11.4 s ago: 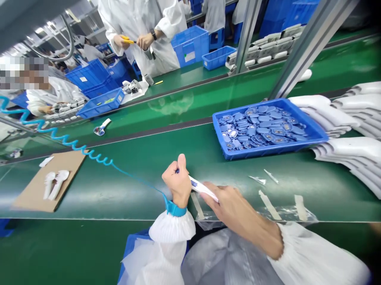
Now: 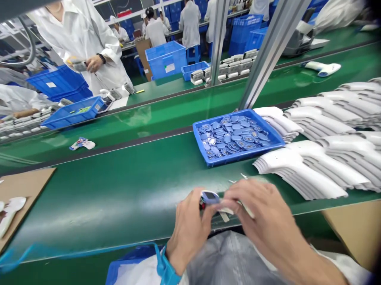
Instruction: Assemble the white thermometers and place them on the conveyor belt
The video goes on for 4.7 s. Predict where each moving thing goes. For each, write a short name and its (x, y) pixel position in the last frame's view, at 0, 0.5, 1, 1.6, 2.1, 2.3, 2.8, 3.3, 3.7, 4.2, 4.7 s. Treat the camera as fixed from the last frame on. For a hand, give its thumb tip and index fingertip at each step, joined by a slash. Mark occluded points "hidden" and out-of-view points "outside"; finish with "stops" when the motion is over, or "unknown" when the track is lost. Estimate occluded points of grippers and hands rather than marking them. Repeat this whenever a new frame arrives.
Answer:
white thermometer body with blue trim: (211, 199) (209, 203) (202, 198) (200, 194) (184, 199) (184, 203) (175, 181) (184, 197) (186, 184) (193, 199) (175, 204)
white plastic half shell: (289, 159) (289, 159) (248, 177) (192, 201) (188, 200) (189, 202) (183, 178) (188, 201) (189, 185) (200, 200) (183, 205)
small blue oval cover: hidden hidden hidden hidden hidden hidden (212, 139) (191, 166) hidden hidden hidden
left hand: (215, 202)/(210, 201) (206, 194)/(205, 198) (205, 189)/(210, 191) (208, 208)/(203, 193) (202, 202)/(197, 195) (200, 203)/(194, 196) (173, 188)/(175, 183) (189, 176)/(194, 179) (196, 185)/(197, 179) (185, 183)/(184, 202) (164, 181)/(171, 196)

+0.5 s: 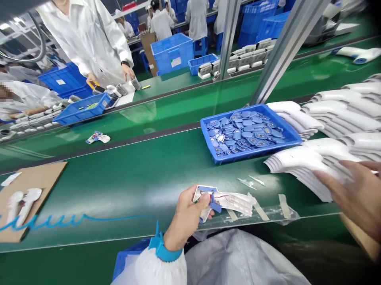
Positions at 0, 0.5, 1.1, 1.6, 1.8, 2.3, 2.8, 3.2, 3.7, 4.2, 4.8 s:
white thermometer body with blue trim: (219, 201) (211, 195) (210, 192) (193, 197) (192, 200) (183, 177) (194, 194) (195, 181) (203, 197) (185, 201) (171, 185)
white plastic half shell: (301, 158) (257, 175) (200, 198) (196, 197) (197, 199) (189, 175) (196, 198) (198, 182) (208, 197) (190, 202) (178, 188)
small blue oval cover: hidden hidden hidden hidden hidden (220, 135) (199, 163) hidden hidden hidden hidden
left hand: (214, 191)/(212, 195) (213, 186)/(218, 188) (216, 206)/(211, 191) (209, 200)/(204, 192) (208, 200)/(201, 193) (180, 184)/(181, 179) (197, 172)/(202, 176) (204, 182)/(205, 176) (193, 180)/(191, 199) (171, 178)/(178, 192) (164, 169)/(158, 181)

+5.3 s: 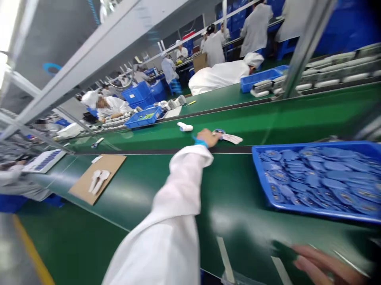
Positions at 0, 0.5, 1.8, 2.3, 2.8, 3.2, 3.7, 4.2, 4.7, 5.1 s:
white thermometer body with blue trim: (226, 137) (240, 155) (241, 249) (268, 265) (264, 263) (269, 264) outside outside (252, 268) outside
white plastic half shell: outside outside outside outside (337, 264) (271, 261) (280, 277) (260, 274) (263, 263) outside
left hand: (221, 131)/(213, 134) (234, 151)/(231, 146) (264, 242)/(251, 239) (260, 234)/(260, 242) (264, 237)/(271, 240) (281, 265)/(265, 245) (259, 270)/(253, 234) outside/(278, 272) (269, 272)/(254, 245) (253, 279)/(251, 244)

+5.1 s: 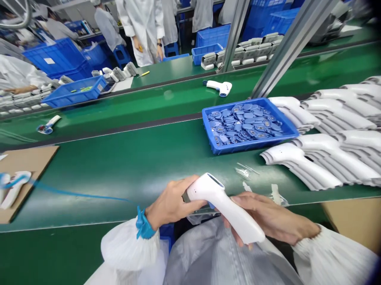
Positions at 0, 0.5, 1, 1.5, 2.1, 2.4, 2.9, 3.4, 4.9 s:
white thermometer body with blue trim: (217, 190) (221, 185) (221, 185) (224, 184) (227, 178) (229, 182) (209, 190) (206, 201) (185, 156)
white plastic half shell: (221, 202) (183, 170) (175, 166) (190, 166) (224, 191) (222, 191) (206, 194) hidden (188, 156)
left hand: (206, 202)/(204, 181) (177, 173)/(171, 159) (207, 179)/(211, 182) (194, 170)/(188, 160) (204, 187)/(203, 172) (210, 190)/(210, 176) (220, 200)/(212, 188) (219, 206)/(218, 196) (179, 171)/(180, 164)
right hand: (230, 195)/(222, 216) (225, 183)/(227, 206) (220, 185)/(223, 205) (223, 186)/(220, 195) (231, 181)/(224, 205) (224, 196)/(212, 191) (208, 169)/(216, 185) (202, 174)/(217, 196) (219, 129)/(217, 129)

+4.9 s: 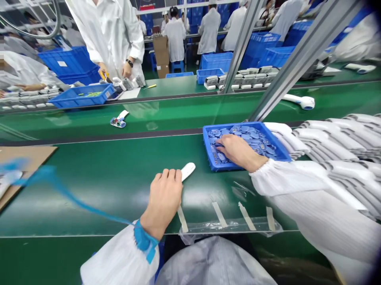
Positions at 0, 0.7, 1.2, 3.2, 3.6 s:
white thermometer body with blue trim: (186, 173) (210, 171) (219, 180) (155, 103) (155, 103)
white thermometer body with blue trim: (120, 120) (120, 120) (120, 120) hidden (192, 119)
white plastic half shell: (187, 171) (205, 176) (214, 182) hidden hidden
left hand: (177, 185)/(178, 177) (212, 181)/(208, 176) (215, 184)/(213, 182) unknown
right hand: (218, 146)/(216, 147) (217, 164)/(210, 160) (217, 180)/(210, 175) unknown

